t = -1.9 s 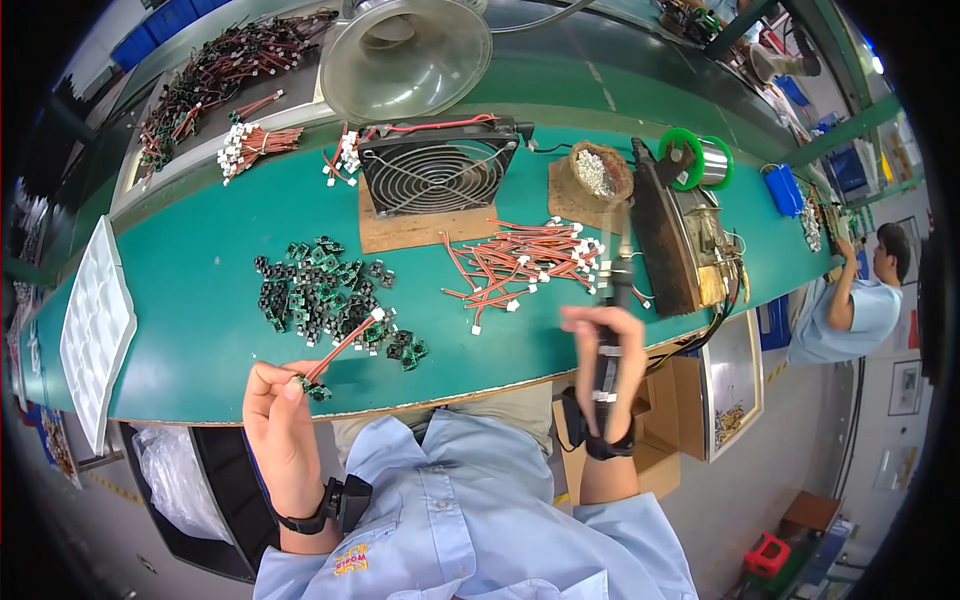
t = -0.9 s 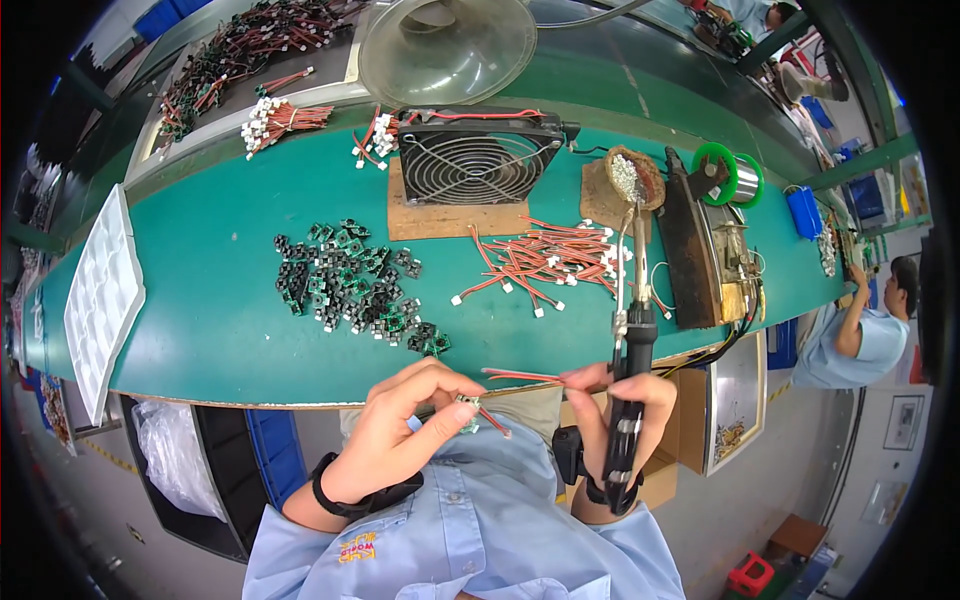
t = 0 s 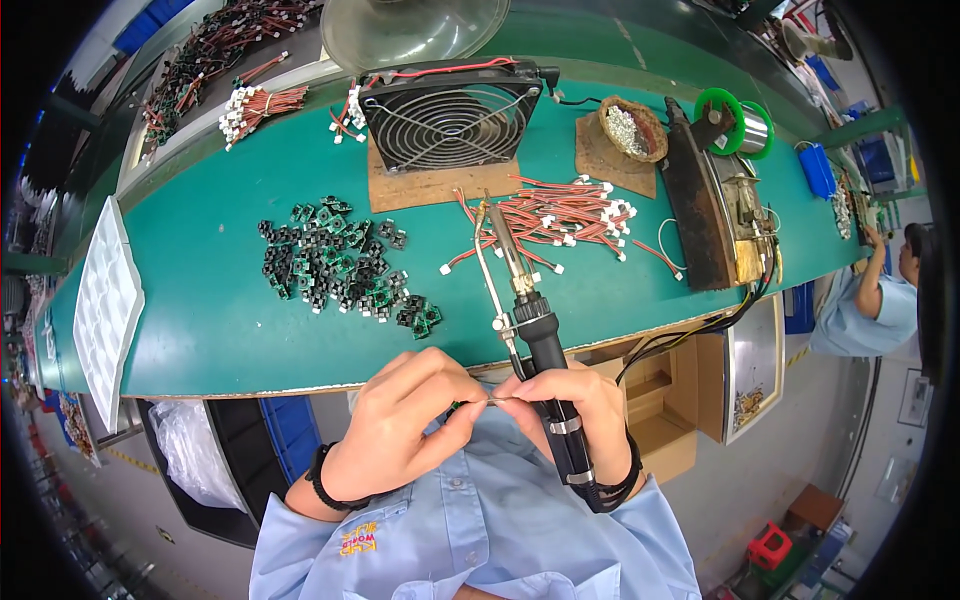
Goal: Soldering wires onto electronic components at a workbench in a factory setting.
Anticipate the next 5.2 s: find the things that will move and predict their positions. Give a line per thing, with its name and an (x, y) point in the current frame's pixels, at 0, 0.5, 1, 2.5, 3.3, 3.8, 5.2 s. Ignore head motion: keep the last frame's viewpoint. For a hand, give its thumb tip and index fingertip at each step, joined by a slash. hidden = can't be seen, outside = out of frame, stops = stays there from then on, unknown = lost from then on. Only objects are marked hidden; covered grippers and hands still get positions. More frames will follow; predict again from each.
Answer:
black soldering iron: (540, 337) (557, 321) (539, 317) (503, 330) (503, 329) (504, 327) (521, 423)
small green circuit board with attached lead: (454, 408) (458, 393) (436, 378) (429, 385) (430, 388) (426, 387) (389, 341)
red wire with white connector: (494, 399) (512, 399) (463, 405) (441, 414) (447, 413) (453, 411) (434, 310)
left hand: (470, 407)/(473, 396) (455, 401)/(463, 383) (423, 375)/(438, 342) (406, 376)/(433, 351) (408, 381)/(430, 356) (420, 385)/(424, 363) (404, 348)/(383, 349)
right hand: (508, 409)/(521, 385) (502, 407)/(553, 364) (474, 406)/(530, 375) (445, 421)/(494, 391) (448, 422)/(492, 393) (461, 416)/(485, 389) (524, 475)/(542, 435)

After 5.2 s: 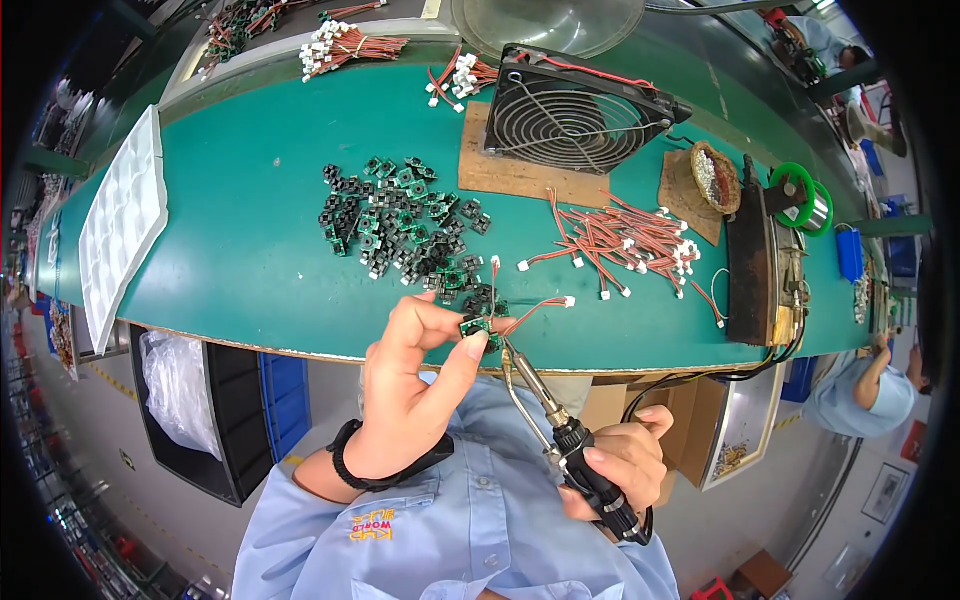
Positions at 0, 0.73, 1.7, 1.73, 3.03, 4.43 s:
black soldering iron: (567, 435) (568, 435) (627, 445) (634, 438) (718, 303) (561, 371)
small green circuit board with attached lead: (480, 331) (480, 331) (476, 334) (471, 330) (258, 263) (258, 263)
red wire with white connector: (535, 309) (537, 306) (555, 327) (549, 324) (280, 224) (280, 224)
left hand: (476, 339)/(453, 335) (475, 343)/(456, 334) (454, 332)/(455, 325) (446, 331)/(449, 323) (365, 361)/(377, 339) (557, 435)/(574, 401)
right hand: (556, 485)/(588, 450) (551, 482)/(581, 453) (585, 504)/(634, 459) (590, 502)/(640, 454) (690, 310)/(730, 276) (787, 291)/(792, 281)

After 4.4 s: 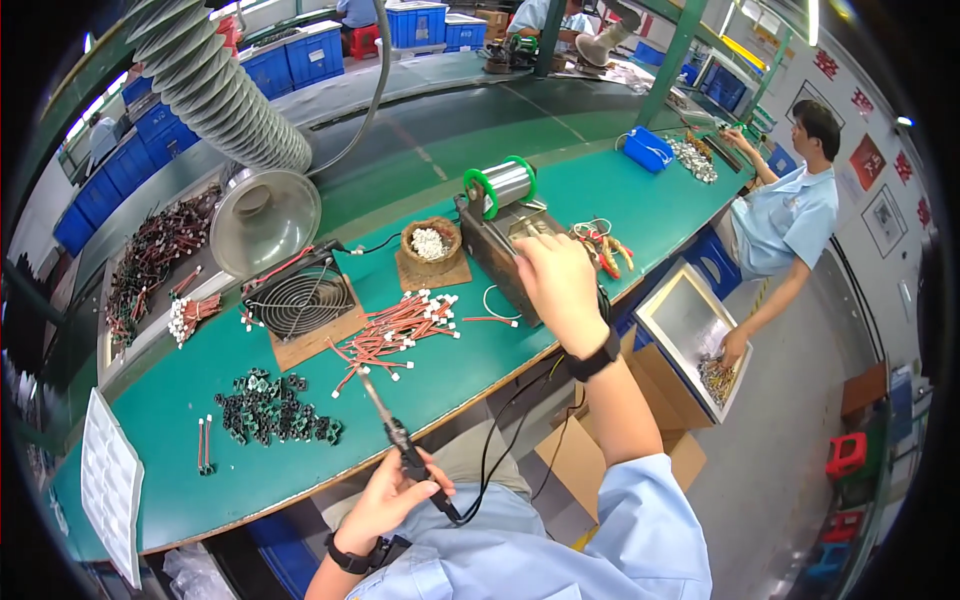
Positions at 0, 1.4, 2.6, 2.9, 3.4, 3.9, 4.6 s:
black soldering iron: (402, 439) (443, 431) (447, 436) (447, 436) (446, 435) (446, 435) (417, 443)
metal tweezers: hidden (455, 357) (463, 342) (459, 353) (469, 346) (460, 351) (482, 343)
left hand: (434, 483)/(433, 454) (464, 470)/(463, 458) (464, 478)/(455, 465) unknown
right hand: (533, 255)/(529, 244) (459, 356)/(473, 357) (469, 349)/(484, 344) (462, 355)/(479, 349) (473, 348)/(489, 345) (468, 351)/(484, 347) (492, 347)/(500, 344)

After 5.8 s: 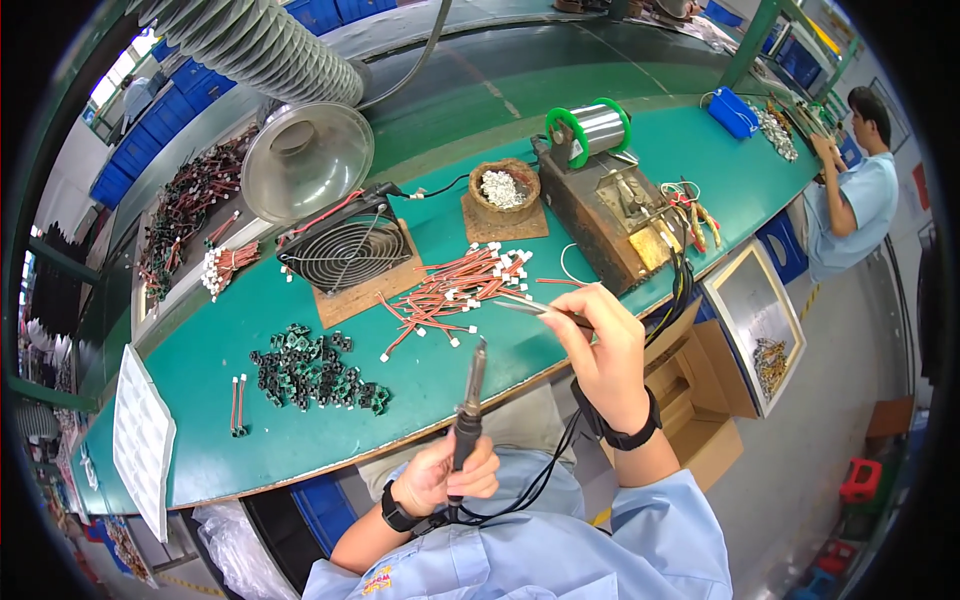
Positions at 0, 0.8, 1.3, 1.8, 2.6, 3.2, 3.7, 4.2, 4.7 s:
black soldering iron: (468, 424) (469, 430) (460, 398) (426, 399) (476, 416) (566, 258) (573, 292) (488, 318) (493, 385)
metal tweezers: (534, 307) (560, 319) (615, 220) hidden hidden hidden hidden hidden hidden
red wire with white connector: hidden hidden hidden hidden hidden hidden hidden (456, 330) (432, 422)
left hand: (455, 434)/(461, 475) (449, 430)/(462, 475) (441, 417)/(482, 402) (430, 425)/(442, 393) (484, 449)/(496, 428) (387, 451)/(393, 434) (389, 453)/(393, 439) (382, 441)/(380, 430) (392, 424)/(385, 409)
right hand: (550, 321)/(559, 314) (578, 325)/(586, 322) (640, 237)/(640, 226) (597, 270)/(605, 245) (489, 448)/(495, 413) (563, 294)/(579, 255) (561, 329)/(577, 298) (484, 349)/(472, 327) (479, 429)/(471, 414)

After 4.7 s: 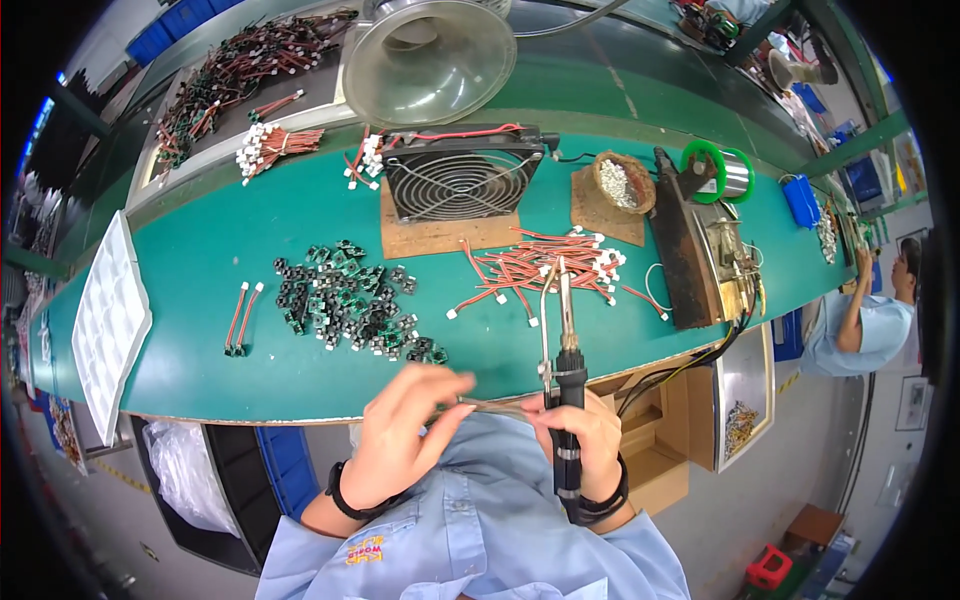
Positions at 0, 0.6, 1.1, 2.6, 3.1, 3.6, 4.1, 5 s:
black soldering iron: (570, 382) (529, 391) (601, 366) (515, 368) (513, 371) (513, 368) stops
red wire with white connector: (498, 405) (484, 423) hidden (468, 437) (467, 439) (468, 438) (471, 438) (495, 442)
left hand: (452, 397)/(451, 379) (461, 428)/(463, 414) (405, 342)/(394, 319) (439, 432)/(455, 408) unknown
right hand: (533, 420)/(548, 408) (495, 436)/(508, 420) (548, 398)/(584, 388) (464, 443)/(504, 409) (467, 444)/(503, 411) (470, 446)/(504, 410) (476, 444)/(501, 408) (478, 449)/(510, 412)

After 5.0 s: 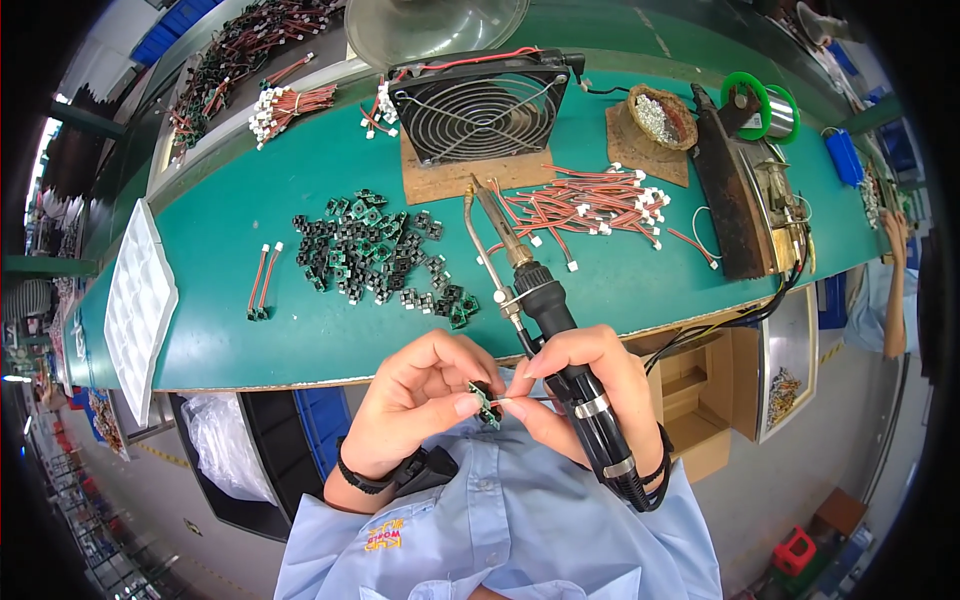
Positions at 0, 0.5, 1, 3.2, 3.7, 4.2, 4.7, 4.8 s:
black soldering iron: (550, 312) (665, 331) (623, 359) hidden (624, 201) (624, 269) (616, 277) (618, 275)
red wire with white connector: (522, 399) (530, 337) (528, 302) (493, 342) (498, 326) (504, 325) (505, 317) (506, 316)
small green circuit board: (485, 405) (471, 366) (477, 344) hidden (461, 339) stops
left hand: (472, 402)/(475, 380) (465, 360)/(454, 346) (469, 344)/(449, 328) (453, 343)/(456, 332) (458, 334)/(459, 323) (452, 336)/(449, 327) stops
right hand: (504, 407)/(537, 363) (629, 429)/(679, 329) (570, 429)/(612, 378) (594, 272)/(609, 258) (592, 275)/(605, 264) (593, 279)/(606, 265) (585, 282)/(603, 265) (586, 282)/(601, 268)

